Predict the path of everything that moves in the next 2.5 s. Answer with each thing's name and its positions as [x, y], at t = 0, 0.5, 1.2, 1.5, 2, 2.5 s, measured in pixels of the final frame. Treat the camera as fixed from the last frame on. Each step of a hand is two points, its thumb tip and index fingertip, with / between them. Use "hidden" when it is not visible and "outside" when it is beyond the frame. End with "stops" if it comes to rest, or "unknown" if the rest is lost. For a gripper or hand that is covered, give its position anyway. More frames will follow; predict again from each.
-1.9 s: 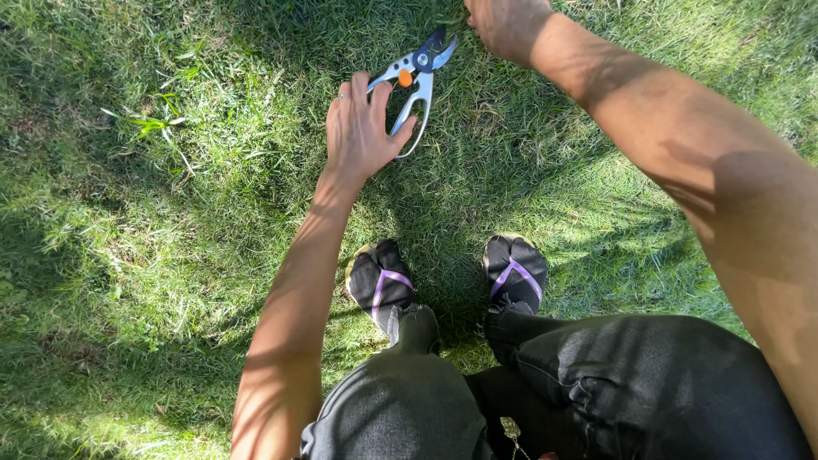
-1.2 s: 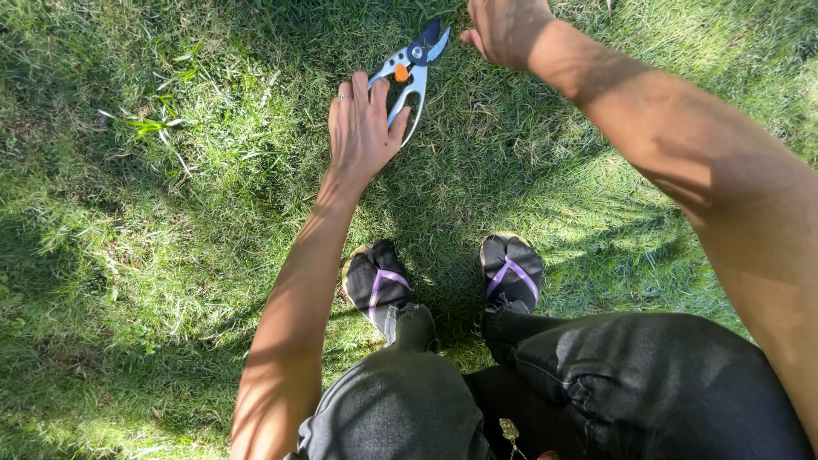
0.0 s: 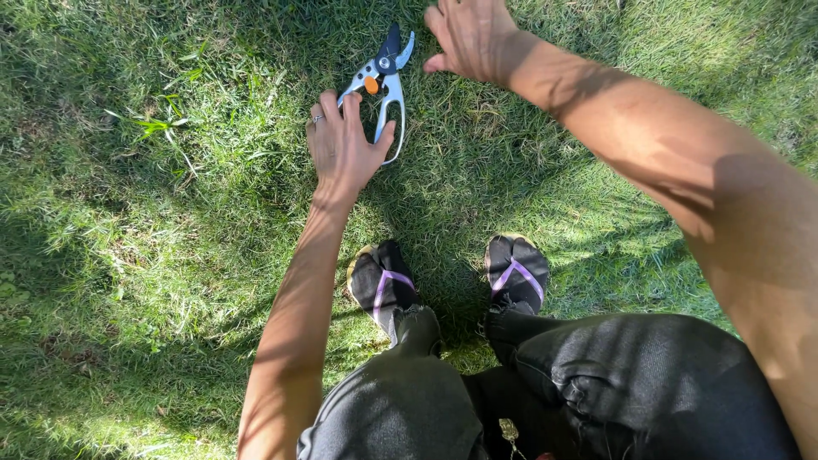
pruning shears with silver handles and orange lock: [378, 87] [371, 104] [373, 112] [380, 88] [377, 111] [368, 103]
left hand: [388, 126]/[352, 99] [383, 137]/[348, 116] [386, 144]/[350, 125] [378, 120]/[360, 113] [400, 154]/[351, 119] [367, 156]/[349, 119]
right hand: [420, 60]/[449, 8] [430, 53]/[452, 15] [431, 49]/[455, 15] [434, 50]/[456, 17] [439, 51]/[455, 21] [440, 46]/[457, 27]

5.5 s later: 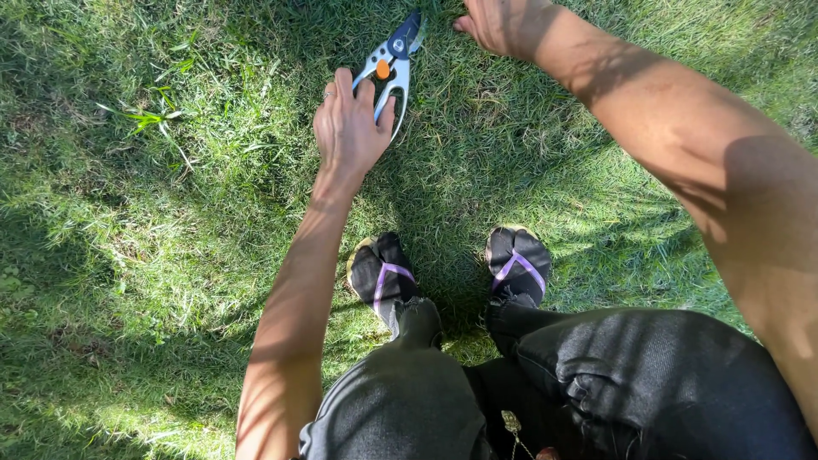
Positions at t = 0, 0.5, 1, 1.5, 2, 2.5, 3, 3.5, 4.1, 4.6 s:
pruning shears with silver handles and orange lock: [387, 72] [378, 96] [382, 98] [405, 90] [402, 88] [406, 107] [392, 73] [396, 78] [394, 77] [400, 59]
left hand: [391, 102]/[364, 97] [388, 128]/[354, 118] [389, 128]/[360, 124] [404, 119]/[381, 108] [407, 119]/[374, 107] [410, 134]/[381, 133] [393, 103]/[371, 100] [406, 112]/[371, 99] [403, 108]/[371, 100] [400, 87]/[381, 85]
right hand: [459, 25]/outside [458, 20]/outside [460, 25]/outside [486, 40]/[514, 29] [479, 43]/[509, 33] [474, 47]/[508, 30] [475, 46]/[508, 32] [468, 47]/[505, 35] [468, 46]/[510, 36] [477, 37]/[508, 35]

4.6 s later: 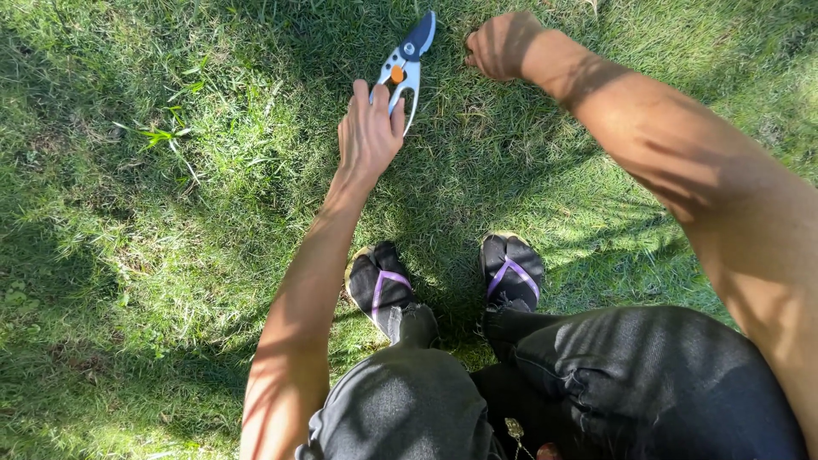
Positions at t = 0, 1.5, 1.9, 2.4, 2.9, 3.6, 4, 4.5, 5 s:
pruning shears with silver handles and orange lock: [400, 75] [429, 69] [438, 69] [436, 69] [437, 74] [454, 114] [425, 99] stops
left hand: [400, 100]/[382, 100] [424, 102]/[425, 95] [405, 79]/[421, 95] [415, 93]/[418, 106] [394, 67]/[393, 65] [392, 59]/[387, 55] [394, 62]/[391, 59] [391, 47]/[386, 44] [376, 47]/[370, 29]
right hand: [470, 56]/[498, 54] [446, 85]/[468, 73] [421, 92]/[464, 74] [436, 118]/[461, 69] [431, 127]/[464, 63] [458, 158]/[474, 87] [434, 142]/[447, 81] [429, 152]/[455, 85] [415, 158]/[461, 76]

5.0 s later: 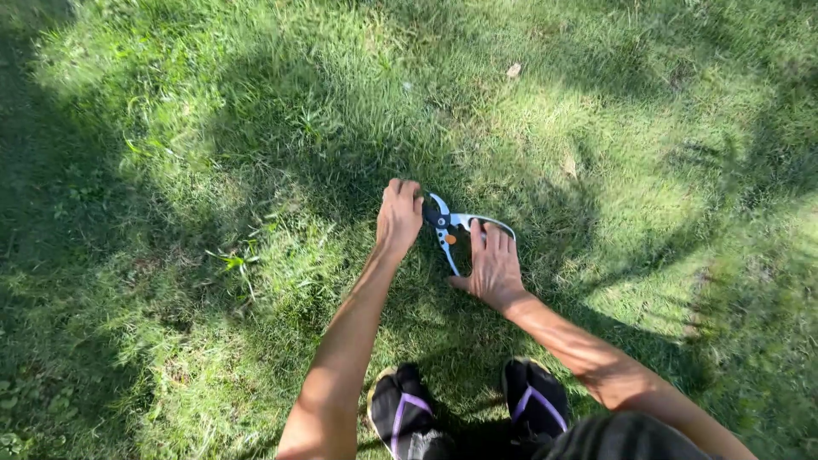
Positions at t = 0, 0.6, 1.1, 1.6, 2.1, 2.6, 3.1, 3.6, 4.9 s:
pruning shears with silver handles and orange lock: [456, 236] [477, 236] [464, 220] [477, 242] [455, 229] [495, 246] [464, 261] [478, 259] [463, 271]
left hand: [417, 198]/[413, 186] [426, 201]/[423, 183] [416, 191]/[415, 189] [427, 200]/[425, 198] [426, 200]/[423, 198] [447, 230]/[432, 209] [430, 228]/[427, 222] [424, 218]/[422, 217] [425, 243]/[425, 251]
right hand: [446, 280]/[483, 218] [478, 272]/[497, 230] [470, 250]/[483, 217] [474, 283]/[497, 235] [465, 259]/[475, 227] [488, 286]/[517, 242] [469, 297]/[485, 245] [481, 299]/[495, 254] [472, 311]/[478, 254]

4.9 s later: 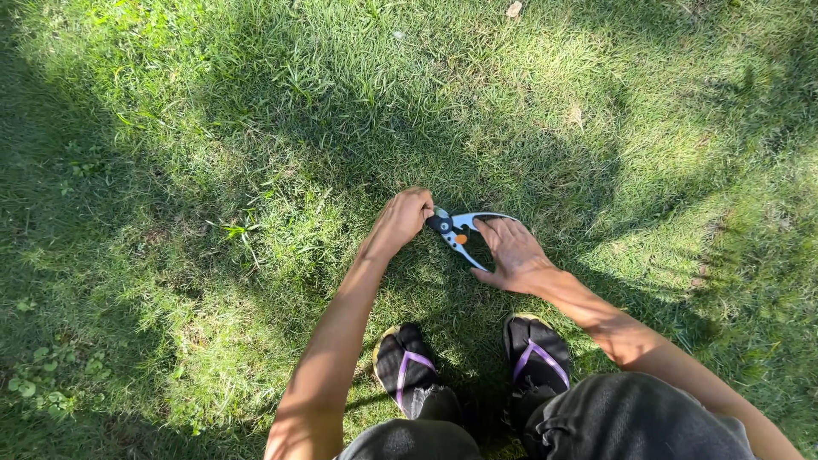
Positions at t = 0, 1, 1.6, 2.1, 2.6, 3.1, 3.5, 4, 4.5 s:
pruning shears with silver handles and orange lock: [464, 235] [473, 225] [476, 226] [480, 241] [442, 230] [460, 242] [467, 239] [444, 225] [455, 242]
left hand: [424, 207]/[425, 215] [419, 201]/[419, 204] [423, 213]/[420, 213] [414, 223]/[414, 209] [409, 210]/[408, 213] [392, 191]/[394, 177] [410, 209]/[409, 211] [395, 184]/[397, 184] [397, 210]/[398, 213]
right hand: [474, 275]/[480, 216] [474, 264]/[491, 207] [474, 267]/[497, 211] [485, 281]/[495, 223] [453, 264]/[459, 212] [469, 280]/[476, 224] [476, 279]/[485, 221] [458, 256]/[457, 218] [460, 281]/[470, 226]

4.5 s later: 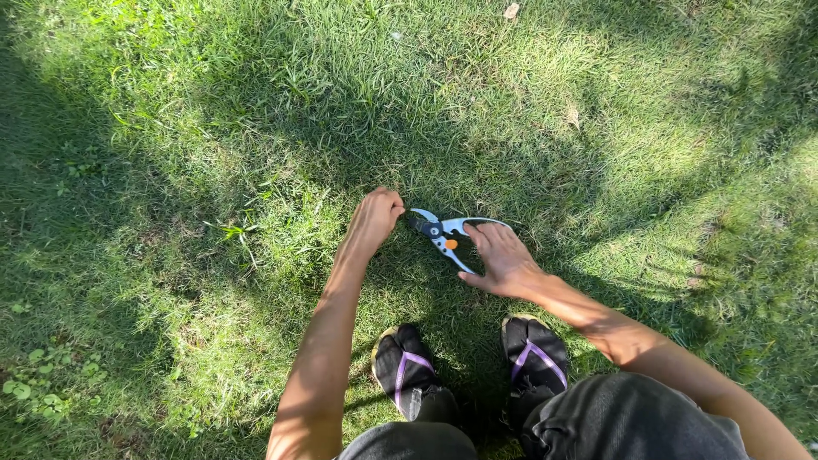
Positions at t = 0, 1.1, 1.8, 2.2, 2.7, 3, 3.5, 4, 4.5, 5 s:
pruning shears with silver handles and orange lock: [455, 240] [518, 233] [479, 215] [486, 206] [481, 194] [464, 176] [452, 168] [450, 166] [493, 209] [509, 195]
left hand: [396, 209]/[398, 212] [454, 198]/[459, 188] [445, 190]/[444, 192] [432, 190]/[422, 159] [428, 190]/[421, 167] [427, 190]/[423, 176] stops
right hand: [460, 279]/[470, 224] [505, 272]/[542, 219] [480, 248]/[494, 208] [476, 240]/[508, 194] [473, 225]/[501, 183] [461, 205]/[483, 172] [447, 199]/[471, 155] [446, 195]/[467, 154] [482, 239]/[517, 199] [493, 231]/[530, 190]

